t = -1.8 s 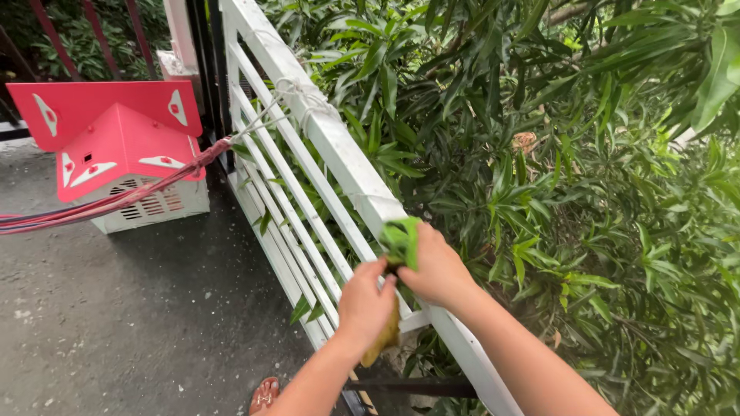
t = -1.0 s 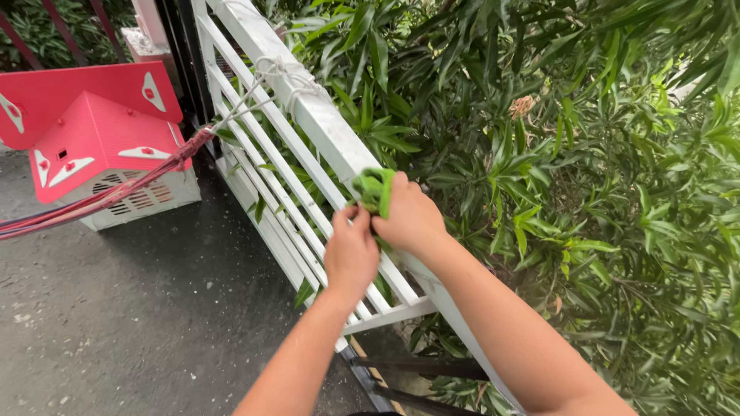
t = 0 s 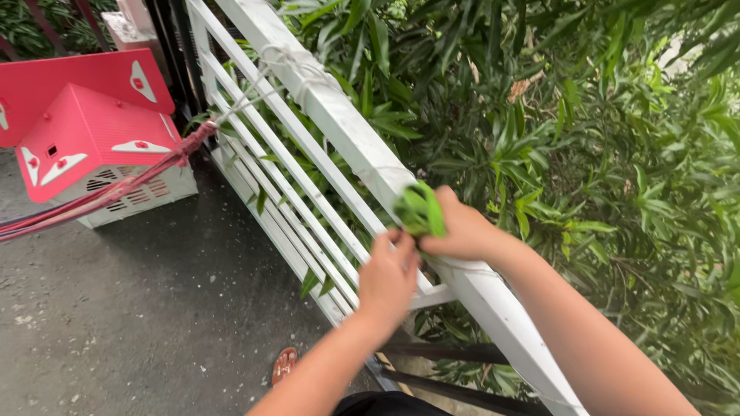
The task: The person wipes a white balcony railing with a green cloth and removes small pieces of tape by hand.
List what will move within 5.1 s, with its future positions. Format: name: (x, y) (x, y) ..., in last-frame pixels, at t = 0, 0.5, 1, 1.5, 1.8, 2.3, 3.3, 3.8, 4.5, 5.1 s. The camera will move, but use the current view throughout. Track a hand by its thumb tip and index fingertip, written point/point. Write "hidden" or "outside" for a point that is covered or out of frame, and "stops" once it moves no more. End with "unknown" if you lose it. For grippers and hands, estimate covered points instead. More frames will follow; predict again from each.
green cloth: (419, 210) (389, 172) (398, 193) (418, 225) (429, 240) (426, 256) (397, 222) (396, 218) (487, 232) (574, 392)
yellow sponge: hidden hidden hidden hidden hidden (354, 294) (369, 246) (365, 249) (356, 262) (380, 263)
left hand: (415, 259)/(412, 238) (381, 210)/(379, 194) (392, 228)/(391, 222) (417, 286)/(407, 276) (419, 280)/(410, 271) (365, 244)/(359, 231) (377, 209)/(373, 198) (372, 211)/(368, 198) (371, 222)/(369, 207) (400, 226)/(398, 212)
right hand: (423, 244)/(434, 200) (391, 208)/(413, 173) (401, 228)/(419, 185) (430, 262)/(442, 193) (436, 275)/(445, 201) (434, 276)/(439, 222) (405, 253)/(411, 195) (405, 238)/(404, 192) (509, 242)/(487, 215) outside/(568, 382)

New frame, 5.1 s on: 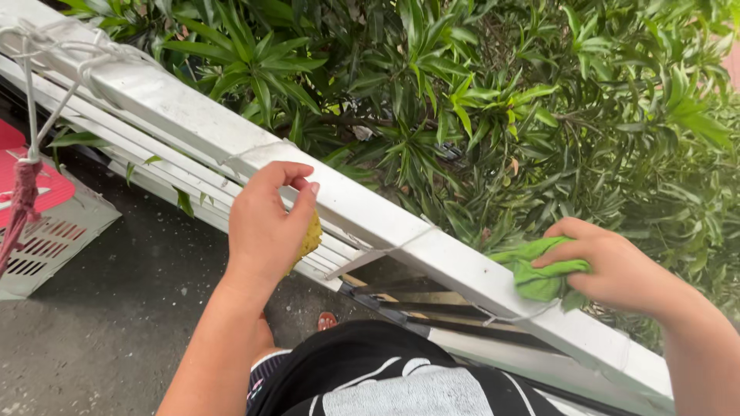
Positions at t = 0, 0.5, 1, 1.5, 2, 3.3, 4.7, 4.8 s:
green cloth: (541, 269) (494, 263) (488, 255) (524, 276) (373, 182) (368, 181) (308, 174) (318, 180)
yellow sponge: (310, 236) (323, 235) (319, 233) (320, 232) (279, 253) (248, 221) (237, 227) (239, 226)
left hand: (314, 188)/(308, 172) (322, 187)/(317, 176) (317, 184)/(308, 174) (319, 184)/(311, 175) (272, 198)/(270, 194) (241, 169)/(243, 166) (227, 175)/(227, 171) (229, 174)/(230, 170)
right hand: (571, 281)/(534, 262) (495, 275)/(486, 249) (491, 277)/(482, 252) (535, 296)/(504, 261) (387, 202)/(374, 161) (373, 187)/(364, 165) (331, 201)/(292, 158) (339, 209)/(300, 161)

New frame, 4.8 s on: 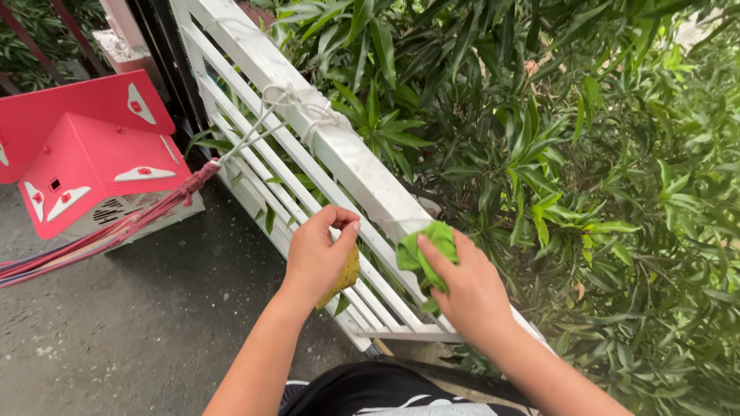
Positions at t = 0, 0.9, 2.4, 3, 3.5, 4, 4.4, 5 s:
green cloth: (425, 257) (363, 179) (375, 180) (344, 160) (328, 144) (341, 157) (411, 187) (365, 151)
yellow sponge: (346, 273) hidden (331, 256) (327, 250) (324, 251) (324, 249) (327, 250) (351, 258)
left hand: (356, 226)/(355, 221) (401, 268)/(403, 246) (333, 219)/(337, 212) (329, 216)/(334, 210) (327, 210)/(333, 206) (325, 211)/(330, 205) (330, 211)/(335, 206) (357, 221)/(361, 217)
right hand: (434, 288)/(419, 236) (366, 197)/(380, 142) (381, 197)/(388, 153) (352, 183)/(358, 137) (331, 166)/(339, 127) (344, 183)/(353, 143) (413, 193)/(399, 170) (370, 157)/(359, 145)

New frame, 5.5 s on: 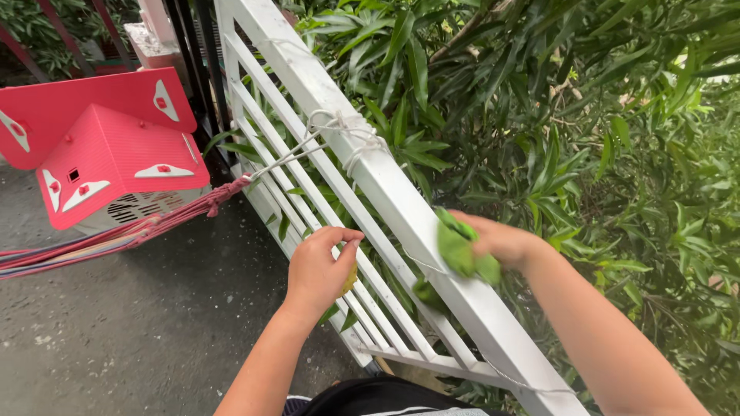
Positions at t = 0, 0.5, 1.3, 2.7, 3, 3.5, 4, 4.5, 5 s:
green cloth: (462, 247) (401, 234) (367, 183) (374, 196) (397, 142) (367, 158) (359, 152) (436, 218) (358, 171)
yellow sponge: (349, 280) (350, 282) (311, 261) (301, 180) hidden hidden hidden hidden hidden
knotted white hammock rope: (341, 131) (341, 131) (341, 131) (341, 131) (327, 136) (311, 136) (309, 134) (318, 135) (310, 127)
left hand: (354, 245)/(358, 240) (355, 245)/(359, 240) (317, 223)/(321, 219) (307, 147)/(304, 131) (322, 156)/(314, 133) (322, 145)/(312, 135) (320, 148)/(311, 139) (317, 136)/(302, 131) (316, 136)/(305, 134)
right hand: (470, 259)/(434, 219) (401, 257)/(412, 200) (366, 209)/(380, 172) (384, 206)/(363, 176) (405, 143)/(395, 121) (370, 168)/(362, 147) (364, 164)/(360, 148) (448, 232)/(436, 205) (335, 197)/(365, 160)

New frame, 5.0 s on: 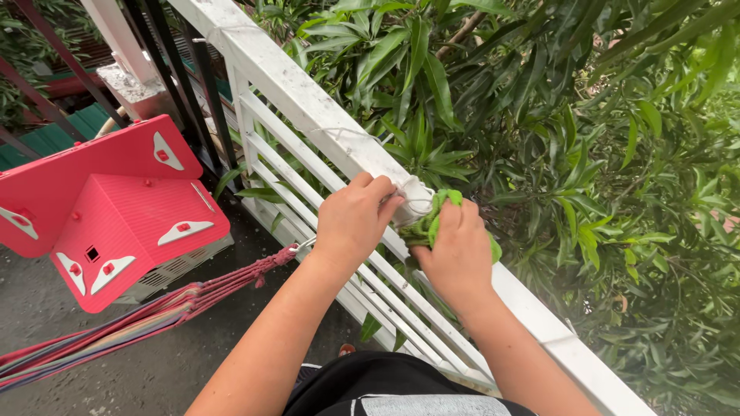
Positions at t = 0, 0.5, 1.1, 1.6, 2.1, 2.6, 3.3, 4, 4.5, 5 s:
green cloth: (439, 220) (433, 219) (424, 213) (423, 215) (425, 217) (431, 219) (458, 248) (430, 218) (434, 203) (486, 268)
knotted white hammock rope: (410, 201) (405, 198) (399, 192) (397, 193) (396, 189) stops
right hand: (418, 249)/(447, 209) (412, 251)/(437, 214) (402, 242)/(425, 214) (405, 242)/(430, 215) (410, 240)/(431, 222) (426, 228)/(441, 214) (444, 267)/(458, 229) (420, 246)/(438, 207) (406, 235)/(432, 196) (455, 293)/(500, 246)

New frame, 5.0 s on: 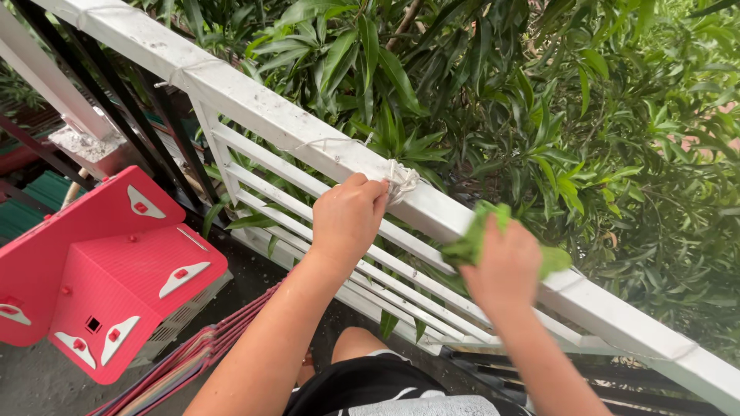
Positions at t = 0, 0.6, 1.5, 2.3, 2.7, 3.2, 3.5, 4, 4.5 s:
green cloth: (486, 239) (465, 228) (400, 178) (357, 167) (399, 191) (332, 150) (390, 182) (386, 185) (392, 190)
yellow sponge: hidden hidden (389, 279) hidden hidden (296, 242) (301, 242) (290, 227) (251, 241)
knotted white hammock rope: (399, 180) (414, 183) (404, 216) (416, 197) stops
left hand: (387, 191)/(381, 195) (391, 198)/(389, 193) (402, 232)/(374, 214) (389, 257)/(388, 224) (328, 236)/(327, 212) (310, 197)/(309, 174) (312, 203)/(313, 181) (301, 190)/(301, 168) (259, 197)/(258, 173)
right hand: (463, 269)/(494, 216) (468, 256)/(468, 213) (407, 181)/(390, 169) (351, 193)/(365, 151) (398, 222)/(416, 166) (328, 184)/(339, 124) (376, 212)/(392, 157) (377, 215)/(393, 165) (387, 218)/(402, 162)

